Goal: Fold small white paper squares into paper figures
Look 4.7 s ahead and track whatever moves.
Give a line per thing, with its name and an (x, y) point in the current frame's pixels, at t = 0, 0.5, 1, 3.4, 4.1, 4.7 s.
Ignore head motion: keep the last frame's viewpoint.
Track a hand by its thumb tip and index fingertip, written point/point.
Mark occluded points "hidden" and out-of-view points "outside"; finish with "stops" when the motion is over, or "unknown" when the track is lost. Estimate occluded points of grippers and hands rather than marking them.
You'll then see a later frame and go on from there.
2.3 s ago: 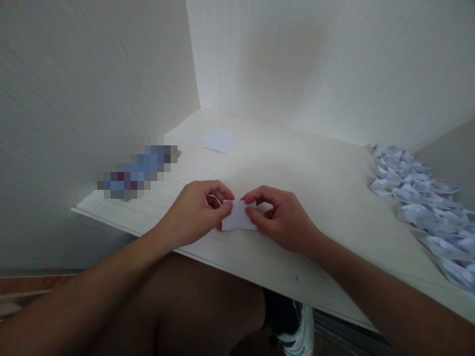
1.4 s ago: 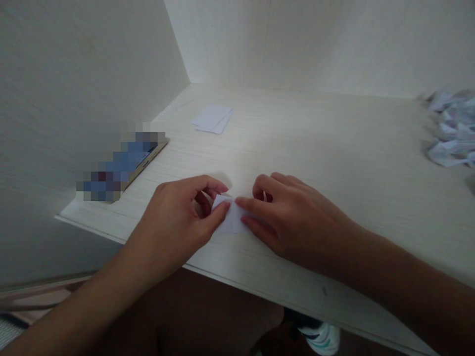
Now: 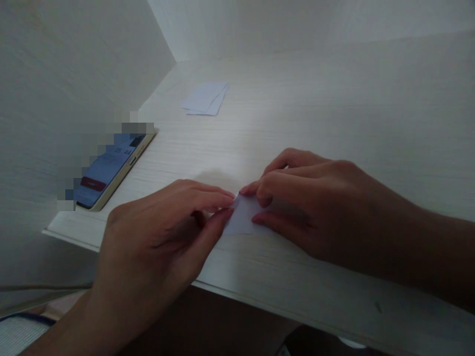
left hand: (225, 211)/(238, 209) (212, 220)/(240, 215) (211, 231)/(241, 206) (228, 235)/(252, 216) (221, 281)/(229, 229) (245, 218)/(247, 215)
right hand: (258, 206)/(256, 210) (264, 202)/(253, 212) (265, 202)/(251, 221) (274, 205)/(258, 222) (273, 194)/(247, 205) (268, 202)/(240, 202)

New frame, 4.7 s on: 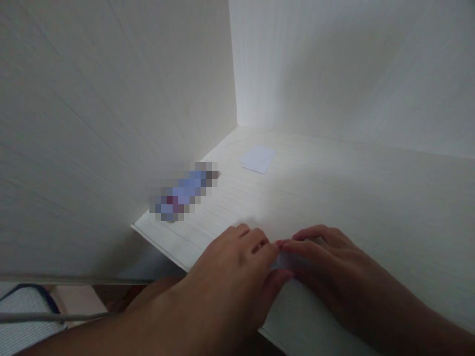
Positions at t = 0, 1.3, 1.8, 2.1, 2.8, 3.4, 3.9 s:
left hand: (283, 269)/(281, 265) (277, 250)/(280, 243) (274, 262)/(278, 253) (276, 259)/(274, 253) (276, 274)/(279, 262) (276, 295)/(284, 262) (280, 294)/(286, 262)
right hand: (300, 260)/(278, 253) (292, 246)/(293, 252) (297, 259)/(284, 259) (298, 267)/(286, 262) (299, 270)/(285, 270) (296, 267)/(290, 285) (298, 277)/(285, 278)

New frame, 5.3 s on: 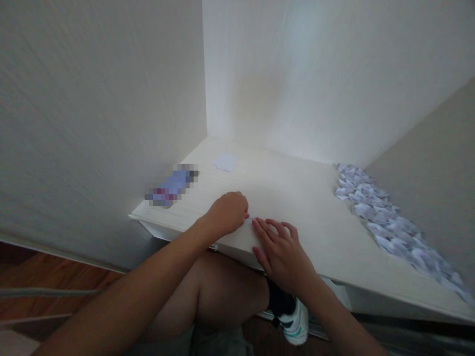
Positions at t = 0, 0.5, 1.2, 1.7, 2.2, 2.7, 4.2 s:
folded white paper square: (248, 222) (244, 223) (251, 187) stops
left hand: (247, 212)/(243, 214) (245, 223)/(245, 211) (252, 185)/(245, 187) (252, 190)/(247, 178) (256, 191)/(249, 179) (258, 193)/(248, 183) (255, 187)/(240, 183)
right hand: (256, 245)/(253, 221) (255, 246)/(251, 223) (248, 192)/(250, 187) (252, 188)/(248, 179) (253, 189)/(253, 176) (253, 189)/(258, 178) (251, 192)/(258, 181)

